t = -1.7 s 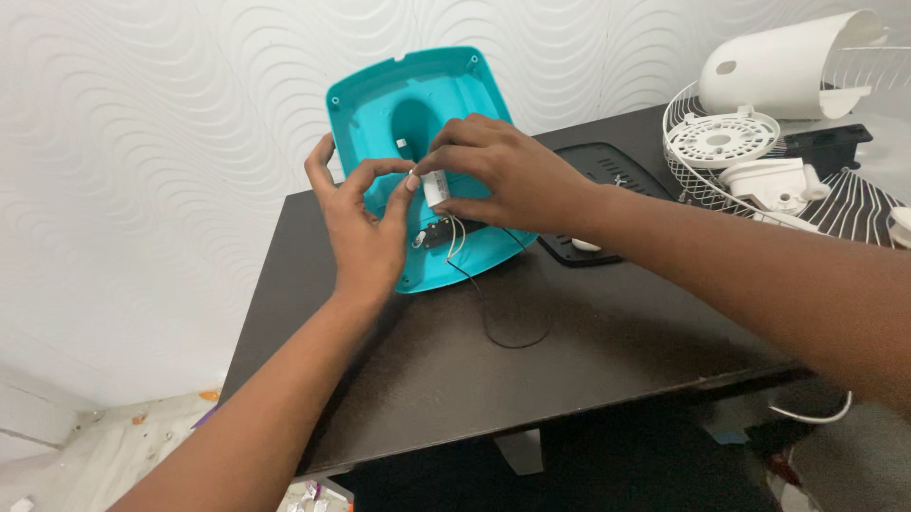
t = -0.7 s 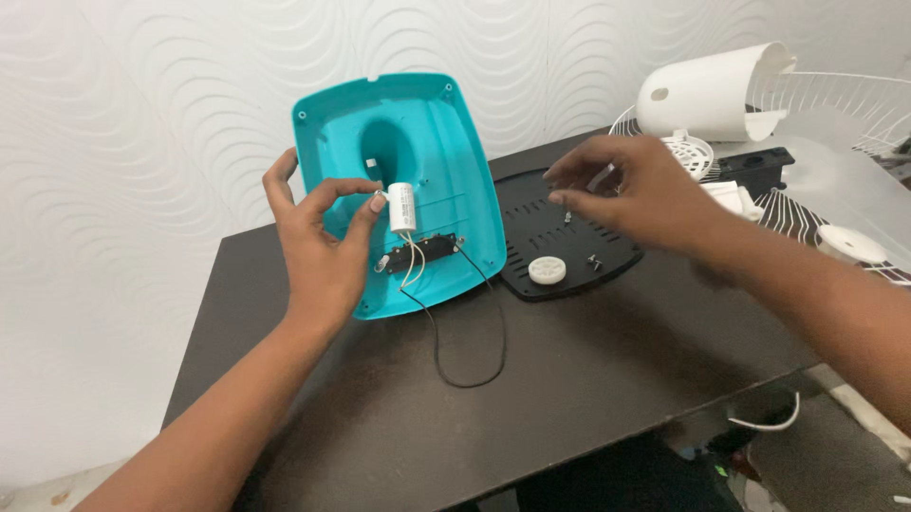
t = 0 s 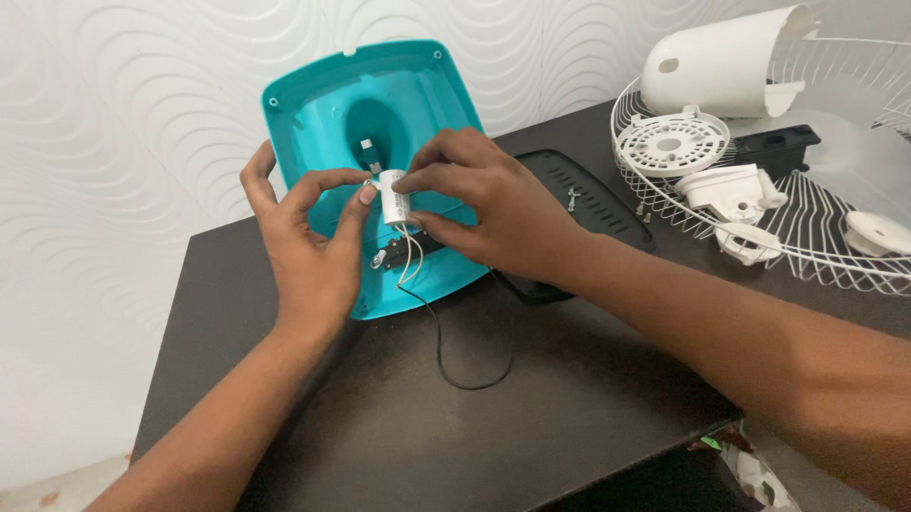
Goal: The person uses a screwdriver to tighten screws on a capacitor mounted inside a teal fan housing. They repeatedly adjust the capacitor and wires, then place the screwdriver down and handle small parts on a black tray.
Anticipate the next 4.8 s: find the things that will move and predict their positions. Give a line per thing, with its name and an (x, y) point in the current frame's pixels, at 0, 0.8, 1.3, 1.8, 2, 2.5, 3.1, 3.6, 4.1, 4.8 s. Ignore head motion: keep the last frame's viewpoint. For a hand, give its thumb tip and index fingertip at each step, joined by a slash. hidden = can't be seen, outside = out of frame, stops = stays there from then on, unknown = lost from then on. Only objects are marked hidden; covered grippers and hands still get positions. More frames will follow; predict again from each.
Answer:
thin black wire loop: (475, 388) (473, 383) (475, 384) (472, 383) (472, 382) (464, 381) (458, 379) (449, 376) stops
right hand: (418, 224)/(400, 191) (371, 208)/(372, 168) (385, 238)/(370, 171) (387, 235)/(371, 191) (388, 234)/(376, 187) (392, 230)/(373, 186) stops

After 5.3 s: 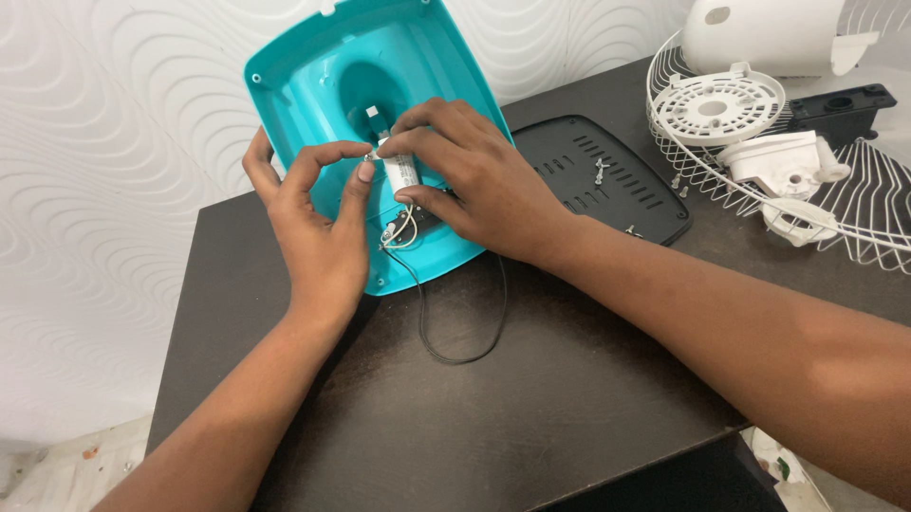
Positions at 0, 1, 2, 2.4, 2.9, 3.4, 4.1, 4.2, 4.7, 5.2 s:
teal fan base housing: (384, 139) (385, 137) (395, 130) (395, 135) (382, 152) (382, 162) (383, 166) (383, 167) (385, 170) (389, 173)
white cylindrical capacitor: (401, 166) (399, 161) (404, 161) (399, 163) (390, 175) (390, 192) (391, 187) (393, 187) (392, 187) (393, 198)
yellow-handled screwdriver: hidden hidden (413, 390) (416, 405) (444, 126) (422, 113) (407, 113) (402, 114) (392, 117) (394, 103)
thin black wire loop: (458, 363) (459, 360) (493, 245) (497, 254) (472, 351) (481, 362) stops
left hand: (371, 165)/(365, 160) (369, 164)/(364, 158) (378, 156)/(370, 153) (372, 159)/(367, 152) (361, 168)/(355, 159) (359, 182)/(353, 173) (359, 188)/(353, 179) stops
right hand: (396, 203)/(385, 155) (397, 202)/(381, 158) (376, 335)/(339, 326) (430, 440)/(402, 422) (430, 124)/(468, 103) (403, 217)/(395, 155) (396, 231)/(390, 154) (398, 229)/(386, 156) (401, 228)/(384, 156) (384, 217)/(357, 88)

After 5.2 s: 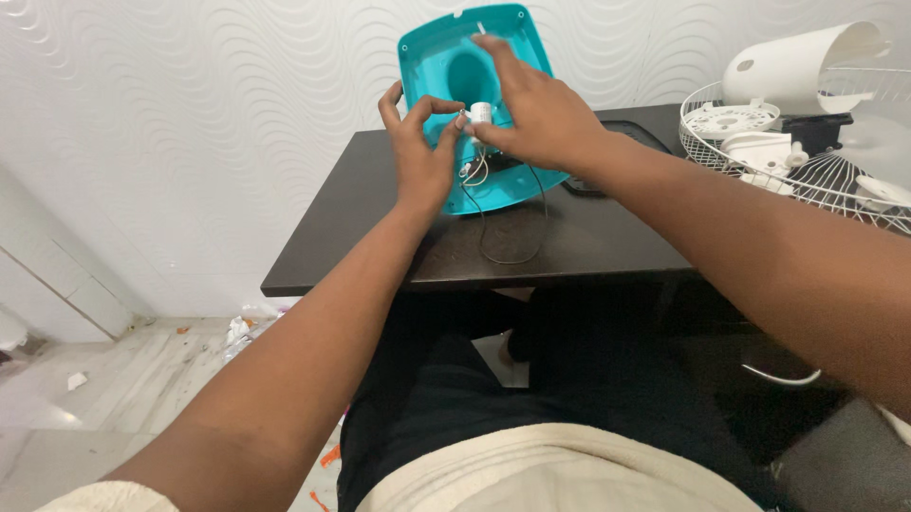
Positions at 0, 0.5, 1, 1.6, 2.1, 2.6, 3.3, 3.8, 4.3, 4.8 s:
yellow-handled screwdriver: (498, 57) (510, 82) (505, 91) (487, 86) (489, 84) (493, 85) (486, 85) (485, 89) stops
right hand: (474, 129)/(481, 41) (501, 100)/(510, 75) (488, 106)/(496, 90) (477, 93)/(494, 81) (479, 92)/(503, 88) (481, 94)/(500, 82) (478, 89)/(489, 79) (490, 92)/(520, 90) (479, 91)/(511, 82) (477, 93)/(509, 82)

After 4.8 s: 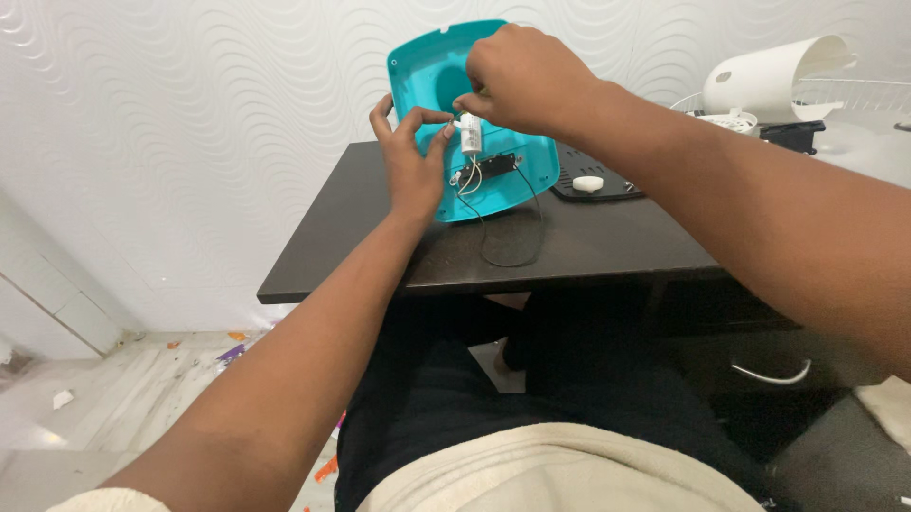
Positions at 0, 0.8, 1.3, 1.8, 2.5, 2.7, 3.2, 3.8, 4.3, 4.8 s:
yellow-handled screwdriver: (471, 105) (478, 101) (474, 105) (479, 106) (477, 105) (475, 107) (484, 105) (468, 108) (467, 116) (500, 92)
right hand: (470, 107)/(501, 96) (473, 118)/(482, 98) (472, 122)/(483, 102) (478, 122)/(478, 102) (473, 124)/(480, 95) (472, 121)/(501, 108) (480, 122)/(482, 96) (468, 116)/(497, 110) (472, 130)/(498, 122) (483, 95)/(514, 108)

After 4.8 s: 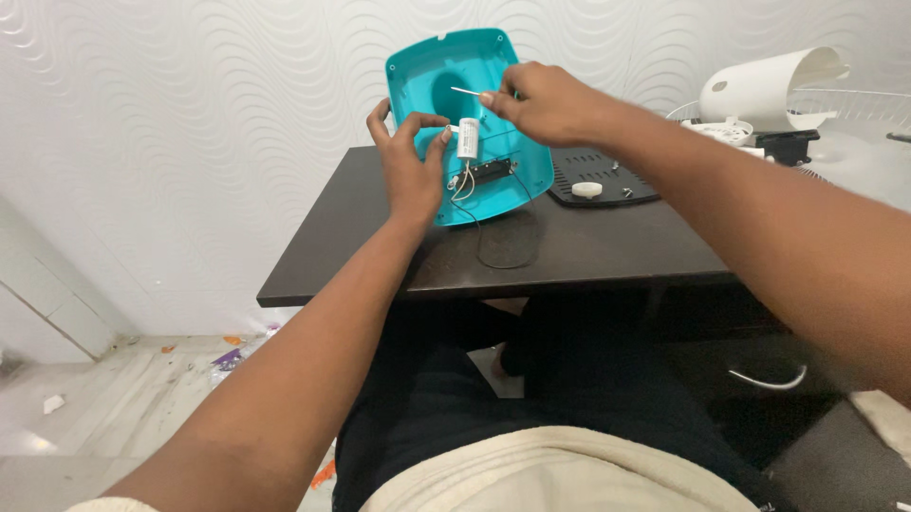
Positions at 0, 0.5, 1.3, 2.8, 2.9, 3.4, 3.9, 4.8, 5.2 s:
white cylindrical capacitor: (468, 138) (464, 141) (463, 141) (458, 146) (459, 145) (454, 146) (447, 147) (456, 150) (456, 151)
yellow-handled screwdriver: (494, 97) (536, 147) (518, 137) (494, 24) (497, 7) (482, 2) (460, 45) (477, 145) (490, 119)
thin black wire loop: (505, 267) (502, 260) (505, 250) (492, 33) (498, 29) (459, 14) (503, 87) (470, 82) (471, 84)
left hand: (448, 132)/(442, 128) (447, 133)/(441, 125) (446, 134)/(440, 126) (440, 152)/(441, 121) (454, 148)/(441, 124) (449, 148)/(439, 117) (398, 118)/(421, 90) (430, 142)/(428, 116) (473, 157)/(440, 115)
right hand: (476, 99)/(508, 112) (514, 177)/(528, 182) (511, 160)/(526, 165) (484, 29)/(503, 17) (473, 23)/(507, 19) (459, 40)/(466, 30) (461, 74)/(470, 63) (456, 157)/(482, 125) (480, 138)/(483, 132)

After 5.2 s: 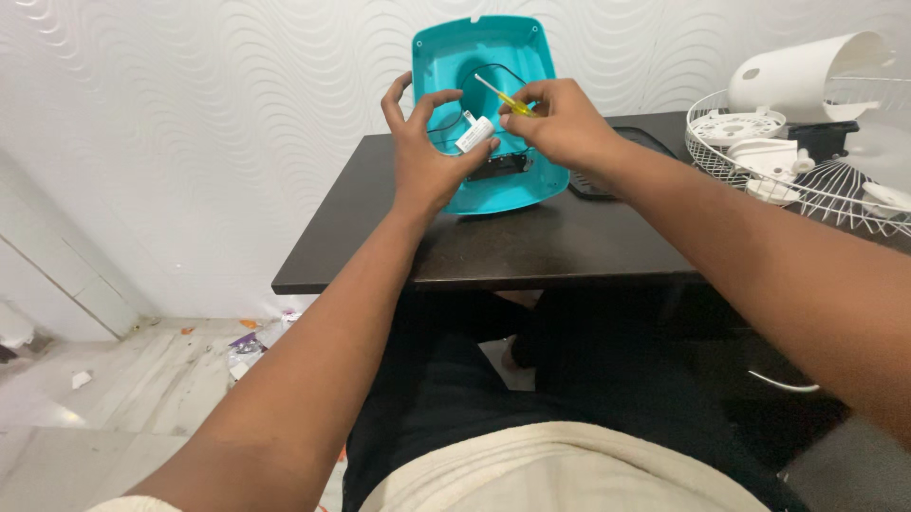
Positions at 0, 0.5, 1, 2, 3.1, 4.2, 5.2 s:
yellow-handled screwdriver: (512, 102) (503, 103) (516, 89) (482, 89) hidden (473, 104) (474, 101)
thin black wire loop: (494, 64) (496, 59) (492, 62) (540, 129) (534, 141) hidden (536, 128)
left hand: (494, 142)/(460, 98) (489, 141)/(450, 104) (491, 139)/(461, 113) stops
right hand: (501, 122)/(505, 116) (509, 111)/(516, 105) (502, 95)/(512, 86) (485, 106)/(501, 85) (472, 100)/(500, 91) (484, 115)/(500, 104) (480, 102)/(494, 93)

